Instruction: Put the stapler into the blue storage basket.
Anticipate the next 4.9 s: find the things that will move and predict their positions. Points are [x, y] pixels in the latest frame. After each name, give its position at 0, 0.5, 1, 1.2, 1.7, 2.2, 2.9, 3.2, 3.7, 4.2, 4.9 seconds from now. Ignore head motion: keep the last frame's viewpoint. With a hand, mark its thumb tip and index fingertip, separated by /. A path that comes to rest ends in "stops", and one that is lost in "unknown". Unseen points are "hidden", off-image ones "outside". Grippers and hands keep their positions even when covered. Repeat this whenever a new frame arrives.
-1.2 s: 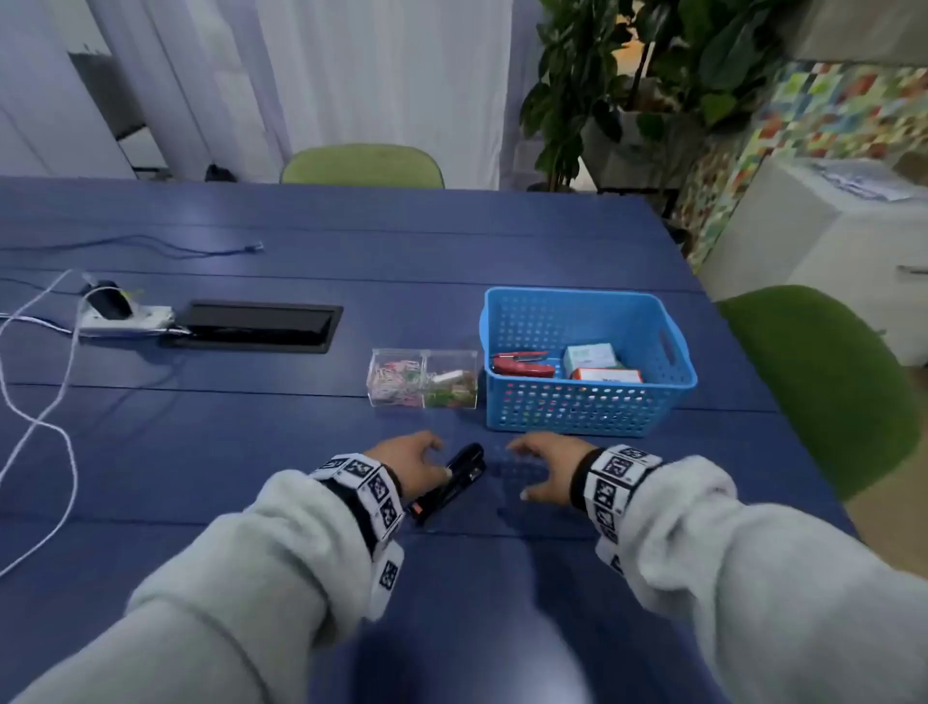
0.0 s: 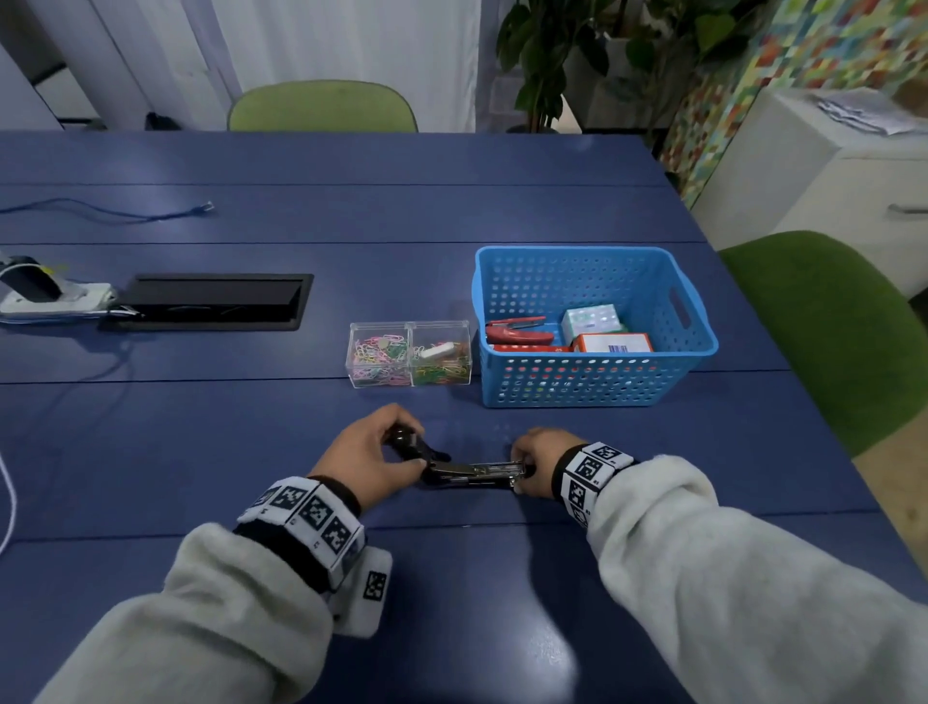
black stapler: [455, 470] [463, 475] [485, 476] [486, 478] [477, 476] [469, 476] [464, 469] [498, 465] [517, 463] [506, 475] [531, 404]
silver strip of staples: hidden hidden [558, 479] [554, 484] [503, 461] [494, 468] hidden hidden hidden hidden hidden
left hand: [417, 465]/[419, 440] [413, 488]/[438, 446] [436, 483]/[482, 455] [435, 483]/[480, 456] [436, 481]/[479, 454] [436, 486]/[471, 447] [416, 468]/[419, 433] [491, 474]/[493, 428] [516, 479]/[521, 445] [475, 498]/[473, 458] [508, 426]/[518, 383]
right hand: [515, 486]/[515, 465] [516, 488]/[516, 462] [566, 501]/[567, 472] [567, 490]/[569, 482] [516, 463]/[511, 458] [506, 472]/[504, 465] [522, 469]/[524, 454] [527, 476]/[529, 458] [515, 468]/[524, 454] [532, 470]/[530, 459] [550, 446]/[544, 407]

